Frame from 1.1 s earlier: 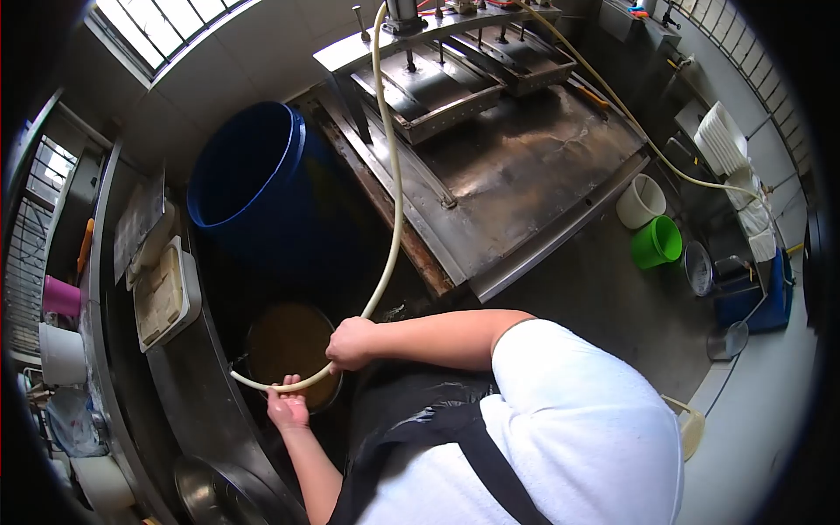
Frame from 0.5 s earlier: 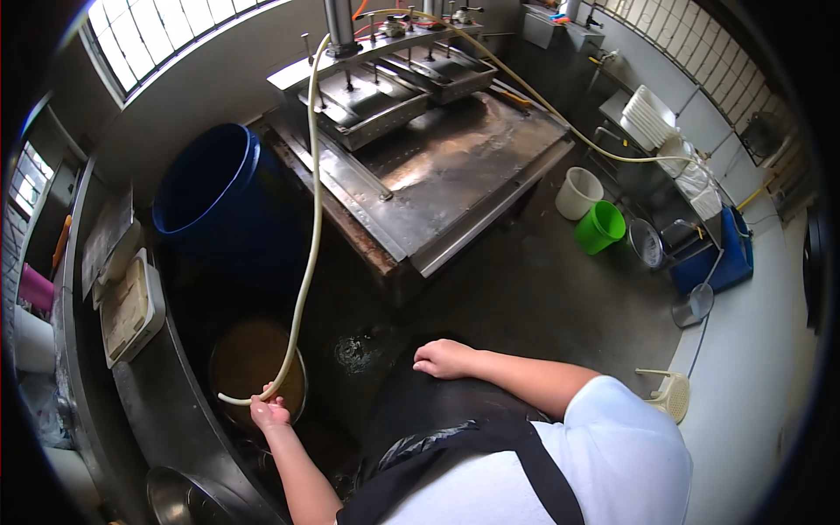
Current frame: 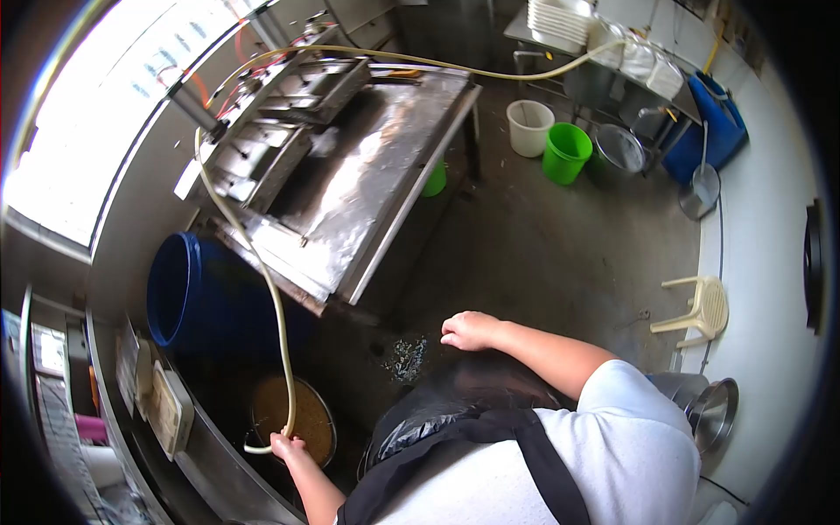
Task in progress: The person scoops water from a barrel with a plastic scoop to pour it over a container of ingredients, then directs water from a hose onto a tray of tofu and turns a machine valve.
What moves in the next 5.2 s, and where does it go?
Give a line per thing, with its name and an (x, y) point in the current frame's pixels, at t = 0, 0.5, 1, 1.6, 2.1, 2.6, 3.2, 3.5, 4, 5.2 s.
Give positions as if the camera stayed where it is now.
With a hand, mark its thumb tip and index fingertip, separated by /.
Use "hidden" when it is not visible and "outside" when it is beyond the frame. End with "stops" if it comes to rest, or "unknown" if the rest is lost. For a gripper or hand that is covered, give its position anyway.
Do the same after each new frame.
long cream water hose: (269, 282) (290, 242) (289, 221) (248, 219) (216, 161) (219, 155) (218, 147) (219, 146) (262, 201) (392, 269)
left hand: (274, 431)/(279, 427) (295, 398)/(295, 398) (285, 309)/(258, 298) (372, 202)/(371, 179) (299, 163)/(278, 160) (353, 152)/(347, 156) (357, 137)/(356, 145) (357, 135)/(357, 143) (357, 143)/(357, 149) (395, 404)/(398, 377)
right hand: (444, 341)/(446, 334) (531, 281)/(533, 283) (477, 247)/(480, 248) (396, 145)/(395, 151) (344, 128)/(345, 131) (311, 12)/(315, 7) (315, 17)/(320, 16) (318, 17)/(317, 14) (330, 55)/(329, 57) (366, 281)/(353, 285)

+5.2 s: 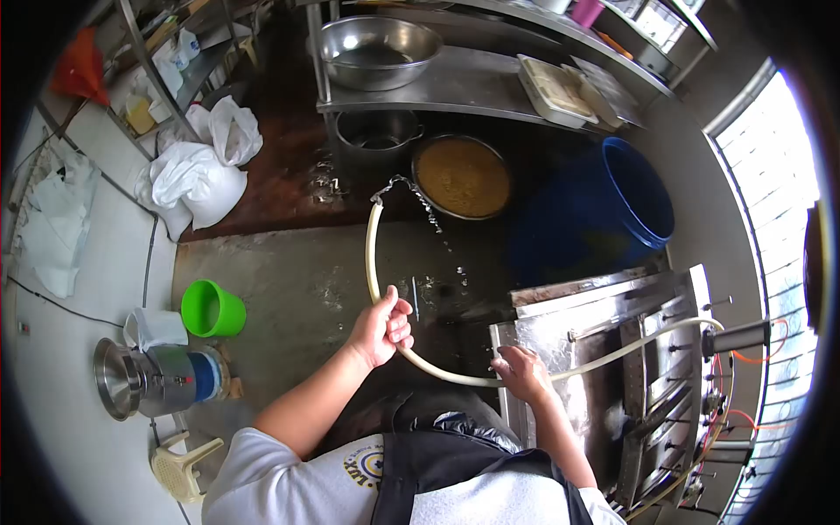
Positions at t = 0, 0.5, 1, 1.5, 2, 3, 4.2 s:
long cream water hose: (479, 382) (489, 342) (555, 275) (535, 273) (625, 284) (669, 257) (669, 257)
left hand: (390, 285)/(405, 311) (358, 235)/(374, 254) (390, 218)/(385, 223) (457, 183)/(460, 188) (569, 84)/(583, 116) (403, 137)/(406, 147) (392, 125)/(391, 132)
right hand: (493, 364)/(502, 351) (509, 332)/(532, 320) (526, 203)/(552, 209) (571, 173)/(591, 169) (658, 150)/(678, 165) (538, 174)/(537, 175) (470, 148)/(473, 145)

